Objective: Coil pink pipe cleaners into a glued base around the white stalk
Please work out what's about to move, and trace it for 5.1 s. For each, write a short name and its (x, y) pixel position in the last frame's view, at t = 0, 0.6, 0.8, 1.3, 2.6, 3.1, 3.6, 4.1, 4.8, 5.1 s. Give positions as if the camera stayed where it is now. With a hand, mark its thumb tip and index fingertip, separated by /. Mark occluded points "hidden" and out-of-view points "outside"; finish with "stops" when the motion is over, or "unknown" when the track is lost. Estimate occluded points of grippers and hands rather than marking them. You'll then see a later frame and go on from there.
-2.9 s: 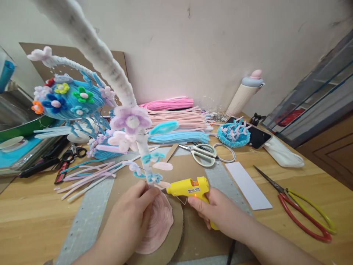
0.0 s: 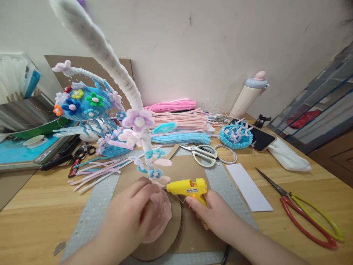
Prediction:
yellow hot glue gun: (194, 190) (196, 208) (207, 200) (205, 171) (212, 178) stops
white flowered stalk on pink coiled base: (151, 172) (152, 175) (152, 175) (154, 175) (156, 177) stops
left hand: (151, 197)/(162, 193) (157, 208)/(165, 200) (158, 207)/(164, 201) (157, 208)/(163, 200) (157, 207)/(164, 200) (157, 207)/(165, 199) (156, 209)/(164, 201) (157, 209)/(164, 201) (156, 208)/(163, 200) (157, 208)/(163, 193)
right hand: (186, 196)/(186, 201) (196, 217)/(201, 222) (203, 204)/(207, 210) (201, 182)/(201, 194) (179, 200)/(165, 194) stops

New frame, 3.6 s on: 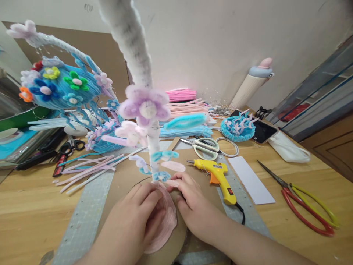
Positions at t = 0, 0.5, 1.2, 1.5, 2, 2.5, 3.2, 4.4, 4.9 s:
left hand: (158, 209)/(166, 199) (158, 209)/(166, 200) (157, 208)/(165, 199) (158, 208)/(165, 191) (160, 209)/(167, 199) (160, 208)/(168, 199) (161, 207)/(169, 195) (159, 209)/(166, 197) (144, 200)/(144, 205)

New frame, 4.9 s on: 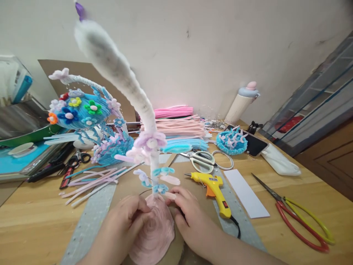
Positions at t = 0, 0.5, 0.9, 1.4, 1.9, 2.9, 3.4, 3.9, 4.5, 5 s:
left hand: (145, 212)/(145, 217) (149, 203)/(147, 209) (149, 206)/(148, 208) (150, 206)/(147, 209) (149, 207)/(148, 209) (149, 206)/(148, 209) (149, 205)/(147, 209) (142, 195)/(145, 206) (141, 205)/(144, 200) (144, 215)/(145, 205)
right hand: (180, 214)/(164, 205) (179, 214)/(163, 206) (179, 215)/(163, 206) (176, 212)/(163, 210) outside/(163, 206) outside/(164, 206) outside/(162, 206) (172, 210)/(163, 209) (171, 215)/(164, 210) (171, 217)/(163, 210)

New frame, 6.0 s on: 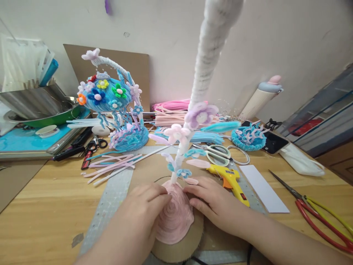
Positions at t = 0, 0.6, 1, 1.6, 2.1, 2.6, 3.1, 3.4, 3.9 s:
left hand: (157, 209)/(173, 207) (192, 262)/(187, 196) (189, 247)/(186, 196) (172, 206)/(180, 188) (170, 201)/(176, 193) (168, 201)/(178, 190) (168, 201)/(178, 191) (168, 202)/(178, 192) (163, 192)/(172, 187)
right hand: (191, 201)/(182, 193) (191, 201)/(180, 190) (190, 201)/(180, 190) (191, 201)/(181, 191) (191, 202)/(180, 191) (190, 203)/(181, 192) (195, 196)/(186, 189) (196, 202)/(185, 195) (192, 210)/(176, 191)

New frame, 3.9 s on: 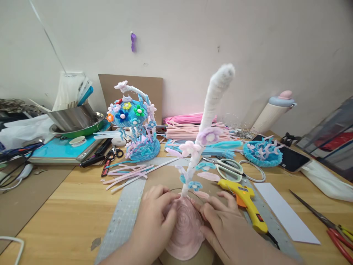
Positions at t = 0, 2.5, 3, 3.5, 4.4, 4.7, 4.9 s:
yellow hot glue gun: (244, 197) (244, 197) (244, 197) (242, 196) (303, 261) (305, 262) (302, 264)
long translucent glue stick: hidden hidden hidden outside (235, 264) (230, 264) (227, 264)
right hand: (203, 224)/(188, 202) (198, 229)/(195, 215) (208, 238)/(200, 225) (245, 207)/(255, 207) (317, 264)/outside outside outside

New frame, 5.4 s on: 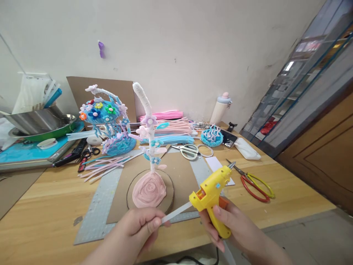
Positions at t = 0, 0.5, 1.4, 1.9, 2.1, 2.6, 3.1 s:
yellow hot glue gun: (210, 194) (207, 202) (202, 196) (190, 160) (201, 146) (211, 153) (183, 173)
long translucent glue stick: (170, 216) (171, 225) (173, 218) (200, 217) (235, 195) (245, 215) (213, 215)
left hand: (165, 216)/(165, 234) (172, 233)/(166, 243) (178, 224)/(169, 231) (193, 194)/(197, 202) (187, 215)/(190, 220) (151, 242)/(162, 233) (158, 224)/(172, 193)
right hand: (212, 206)/(203, 216) (206, 218)/(196, 227) (200, 203)/(191, 209) (194, 169)/(192, 157) (207, 153)/(203, 144) (216, 161)/(210, 150) (191, 177)/(181, 169)

